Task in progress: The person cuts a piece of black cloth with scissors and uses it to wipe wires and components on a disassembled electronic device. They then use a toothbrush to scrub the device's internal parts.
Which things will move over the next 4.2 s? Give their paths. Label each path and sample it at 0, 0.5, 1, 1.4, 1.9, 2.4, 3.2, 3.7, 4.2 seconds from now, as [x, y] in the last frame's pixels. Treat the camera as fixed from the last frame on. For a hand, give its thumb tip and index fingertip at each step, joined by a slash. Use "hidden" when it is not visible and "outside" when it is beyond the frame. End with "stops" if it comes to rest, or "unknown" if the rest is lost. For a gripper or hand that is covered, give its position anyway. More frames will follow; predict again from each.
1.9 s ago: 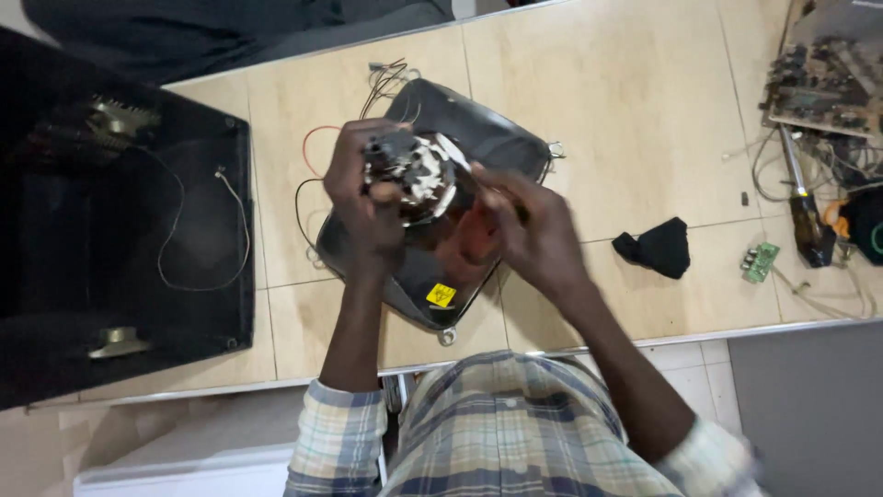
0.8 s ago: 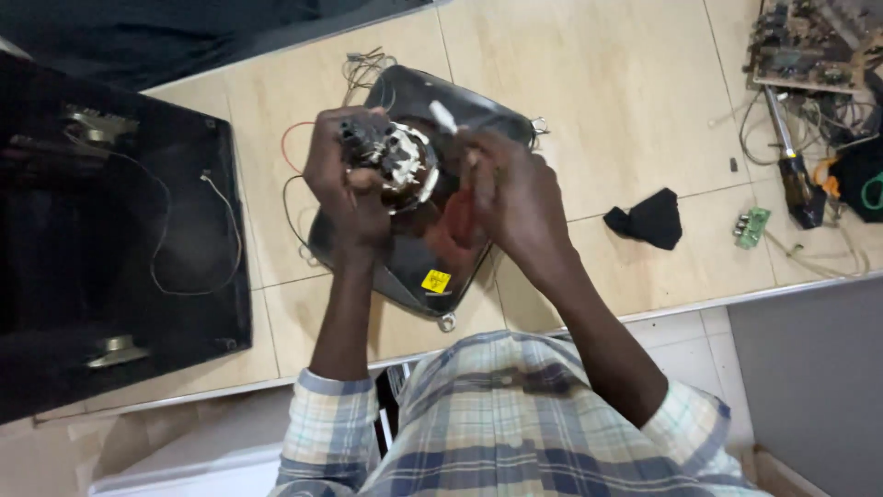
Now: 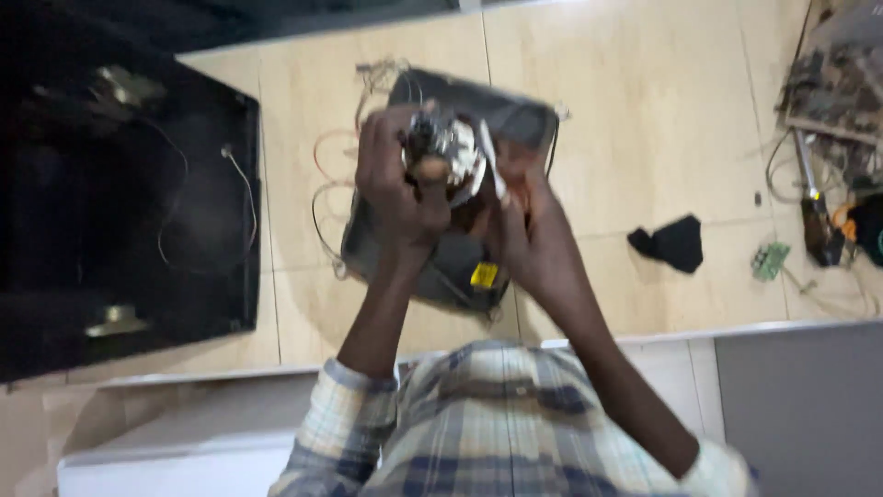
black CRT picture tube: [450, 186] [456, 184] [485, 172] [500, 170] [493, 171] [496, 178] [489, 179] [485, 192] [467, 185]
white and green toothbrush: [498, 179] [517, 176] [496, 164] [501, 153] [588, 161] [565, 188] [503, 224] [545, 235] [528, 266]
left hand: [429, 167]/[432, 118] [434, 170]/[427, 122] [445, 177]/[438, 124] [441, 164]/[436, 109] [436, 159]/[461, 96] [441, 185]/[435, 88] [437, 164]/[447, 102] [429, 166]/[444, 107] [400, 160]/[430, 101]
right hand: [504, 187]/[487, 172] [532, 189]/[507, 159] [504, 173]/[492, 147] [503, 163]/[488, 136] [602, 178]/[580, 142] [576, 202]/[558, 181] [521, 217]/[502, 188] [542, 244]/[521, 218] [552, 272]/[513, 257]

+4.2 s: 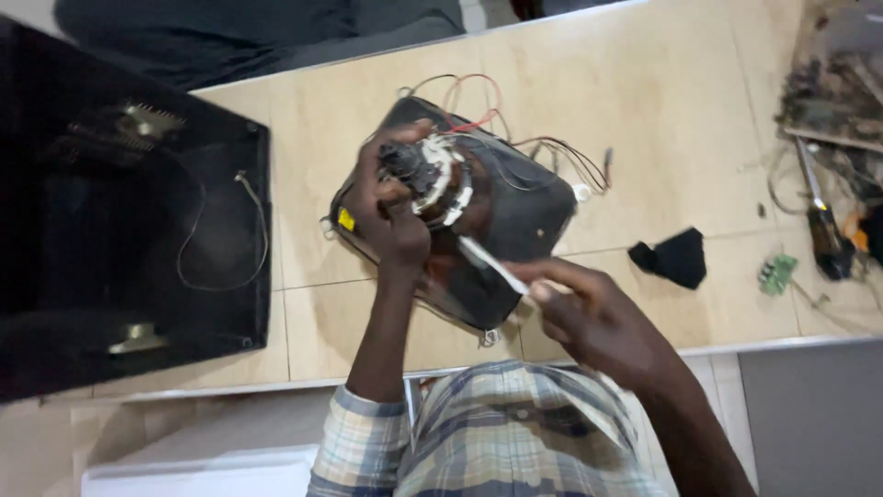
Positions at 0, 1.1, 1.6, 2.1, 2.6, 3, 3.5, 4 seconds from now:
black CRT picture tube: [450, 208] [437, 222] [389, 232] [378, 217] [402, 212] [406, 219] [420, 221] [432, 207]
white and green toothbrush: [517, 283] [614, 243] [599, 211] [557, 67] [484, 111] [515, 28] [457, 90] [511, 85]
left hand: [383, 188]/[416, 131] [456, 203]/[392, 138] [432, 192]/[402, 125] [420, 173]/[399, 124] [438, 173]/[414, 111] [416, 171]/[390, 101] [421, 175]/[396, 103] [449, 151]/[401, 115]
right hand: [539, 288]/[503, 274] [622, 276]/[596, 269] [586, 219]/[570, 204] [532, 63]/[540, 83] [481, 85]/[470, 92] [515, 28]/[515, 25] [465, 78]/[453, 80] [517, 71]/[509, 65]

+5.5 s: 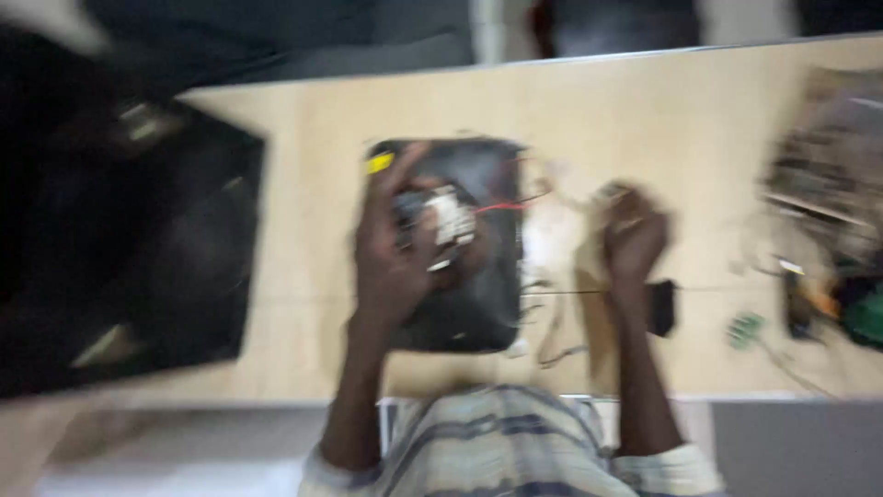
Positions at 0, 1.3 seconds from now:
black CRT picture tube: [444, 242] [505, 256]
left hand: [434, 212]/[418, 149] [466, 223]/[443, 174]
right hand: [601, 187]/[596, 179] outside

